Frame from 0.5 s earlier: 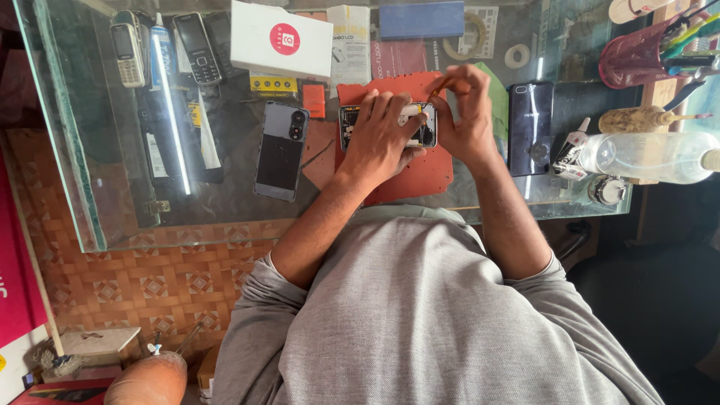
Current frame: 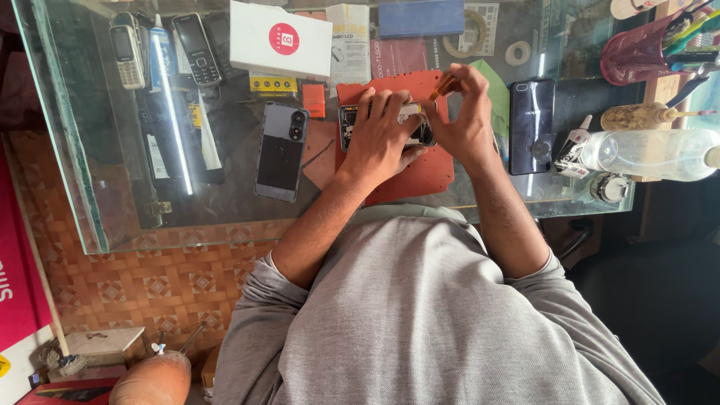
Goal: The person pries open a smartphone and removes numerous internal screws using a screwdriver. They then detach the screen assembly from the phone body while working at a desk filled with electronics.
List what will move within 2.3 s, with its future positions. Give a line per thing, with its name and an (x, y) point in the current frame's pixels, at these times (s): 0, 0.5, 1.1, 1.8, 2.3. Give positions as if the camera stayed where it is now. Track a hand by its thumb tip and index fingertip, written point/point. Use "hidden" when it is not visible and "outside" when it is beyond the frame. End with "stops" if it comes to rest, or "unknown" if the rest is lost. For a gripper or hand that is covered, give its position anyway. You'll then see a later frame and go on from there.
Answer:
orange-handled screwdriver: (442, 89) (447, 93) (478, 91) (452, 114) (452, 114)
left hand: (422, 152)/(421, 116) (422, 152)/(421, 114) (441, 124)/(437, 110) (277, 152)/(279, 135) (381, 144)/(376, 85)
right hand: (432, 101)/(452, 69) (438, 99)/(456, 75) (463, 101)/(513, 69) (454, 127)/(468, 96) (621, 217)/(613, 225)

